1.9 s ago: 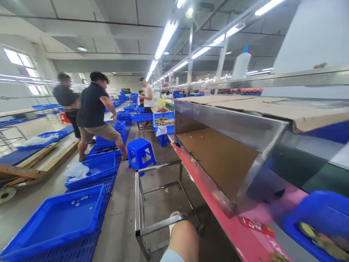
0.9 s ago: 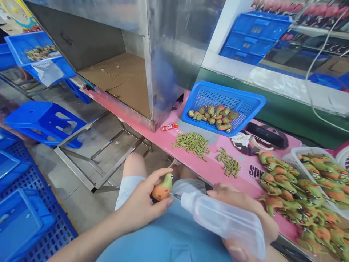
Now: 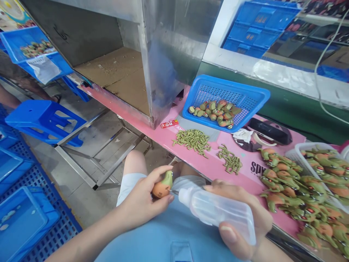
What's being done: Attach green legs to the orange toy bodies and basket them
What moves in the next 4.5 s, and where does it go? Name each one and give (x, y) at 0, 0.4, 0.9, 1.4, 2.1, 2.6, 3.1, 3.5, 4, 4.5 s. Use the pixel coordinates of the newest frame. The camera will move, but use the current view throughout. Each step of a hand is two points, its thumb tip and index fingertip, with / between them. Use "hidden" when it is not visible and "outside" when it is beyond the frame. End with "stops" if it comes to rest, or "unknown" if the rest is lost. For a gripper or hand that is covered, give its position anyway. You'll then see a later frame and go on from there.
orange and green toy body: (162, 186) (163, 186) (162, 185) (163, 185) (162, 183) (155, 171) (156, 175) (163, 176) (165, 180) (169, 188)
clear glue bottle: (218, 210) (218, 211) (217, 208) (216, 207) (210, 205) (241, 163) (251, 142) (253, 144) stops
green toy leg: hidden hidden hidden hidden hidden hidden hidden hidden (206, 155) (183, 190)
left hand: (169, 194)/(173, 169) (168, 194)/(172, 169) (168, 194)/(171, 168) (169, 194)/(172, 168) (166, 191)/(170, 166) (167, 172)/(160, 157) (169, 176)/(160, 161) (175, 178)/(167, 161) (174, 184)/(171, 165) (176, 198)/(181, 174)
right hand: (224, 226)/(209, 193) (224, 222)/(210, 194) (222, 218)/(210, 192) (222, 215)/(210, 191) (215, 212)/(205, 191) (240, 166)/(234, 162) (244, 140)/(254, 138) (203, 155)/(204, 156) (211, 157)/(206, 156) (189, 190)/(186, 190)

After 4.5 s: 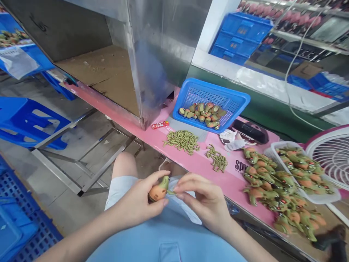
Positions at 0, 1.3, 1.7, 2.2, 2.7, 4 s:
orange and green toy body: (159, 190) (163, 198) (158, 196) (161, 194) (167, 200) (168, 198)
green toy leg: (171, 192) (167, 202) (166, 196) (169, 205) (173, 216) (175, 212)
left hand: (165, 200)/(170, 175) (160, 207)/(174, 188) (161, 204)/(172, 186) (172, 206)/(170, 171) (172, 227)/(169, 162) (173, 221)/(166, 197)
right hand: (178, 191)/(174, 191) (175, 201)/(168, 206) (172, 197)/(164, 188) (168, 180)/(173, 197) (178, 199)/(173, 194) (173, 209)/(170, 191)

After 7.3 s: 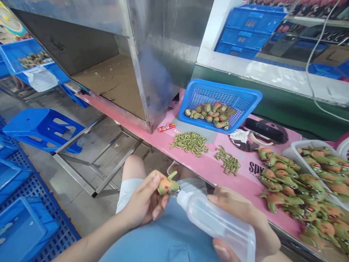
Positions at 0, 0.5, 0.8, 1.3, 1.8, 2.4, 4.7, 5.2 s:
clear glue bottle: hidden (217, 220) (215, 218) (216, 219) (220, 217) (220, 218) (253, 142) (253, 142)
right hand: (224, 239)/(215, 200) (220, 231)/(215, 200) (220, 230)/(214, 201) (220, 229)/(215, 201) (222, 227)/(216, 203) (222, 227)/(217, 203) (218, 138)/(221, 139) (215, 149)/(218, 148)

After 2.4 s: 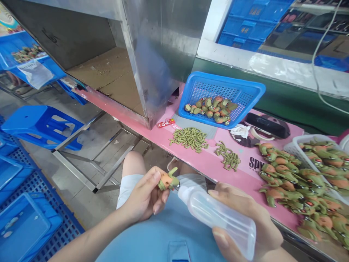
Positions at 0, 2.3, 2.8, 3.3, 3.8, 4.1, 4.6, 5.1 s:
orange and green toy body: (167, 182) hidden hidden (154, 171) (174, 175) (176, 179) stops
clear glue bottle: (218, 215) (254, 137) stops
green toy leg: (173, 171) hidden hidden (156, 161) hidden hidden hidden hidden
green toy leg: hidden hidden hidden (220, 145) (184, 165) (177, 171) (175, 172) (174, 174)
right hand: (221, 224)/(215, 199) (218, 133)/(221, 135) (215, 145)/(217, 144) (220, 146)/(222, 148) (193, 161)/(188, 161) (181, 170)/(176, 171) (180, 172)/(175, 173) (179, 172)/(178, 178)

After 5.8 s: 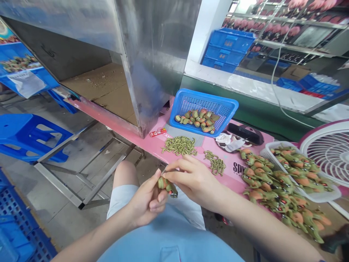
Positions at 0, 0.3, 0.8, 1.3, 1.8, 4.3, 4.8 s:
green toy leg: (164, 180) (163, 171) (165, 173) (165, 174) (165, 176) hidden hidden
left hand: (165, 166)/(165, 189) (158, 168)/(167, 173) (157, 181)/(168, 169) (159, 182)/(169, 174) (159, 182)/(168, 174) (162, 164)/(155, 147) (163, 170)/(159, 149)
right hand: (172, 176)/(165, 179) (177, 184)/(176, 172) (173, 189)/(175, 184) (172, 193)/(173, 186) (170, 193)/(172, 187) (236, 167)/(241, 168) (175, 201)/(164, 188)

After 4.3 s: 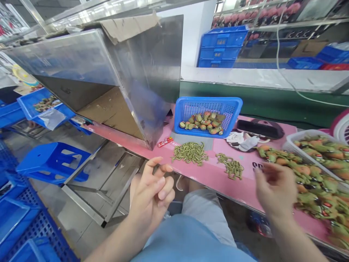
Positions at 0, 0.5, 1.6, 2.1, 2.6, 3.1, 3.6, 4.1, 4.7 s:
blue plastic basket: (207, 117) (207, 117) (207, 117) (207, 117) (201, 115) (192, 119) (189, 116) stops
left hand: (167, 179)/(159, 163) (168, 185)/(161, 165) (170, 186)/(163, 168) (166, 156)/(161, 149) (177, 117)/(174, 115) (172, 116)/(172, 117) (169, 116)/(169, 116) (172, 118)/(168, 115) (220, 126)/(214, 120)
right hand: (251, 170)/(258, 170) (185, 216)/(171, 204) (191, 227)/(180, 219) (247, 150)/(255, 147) (240, 140)/(246, 137) (239, 140)/(242, 141) stops

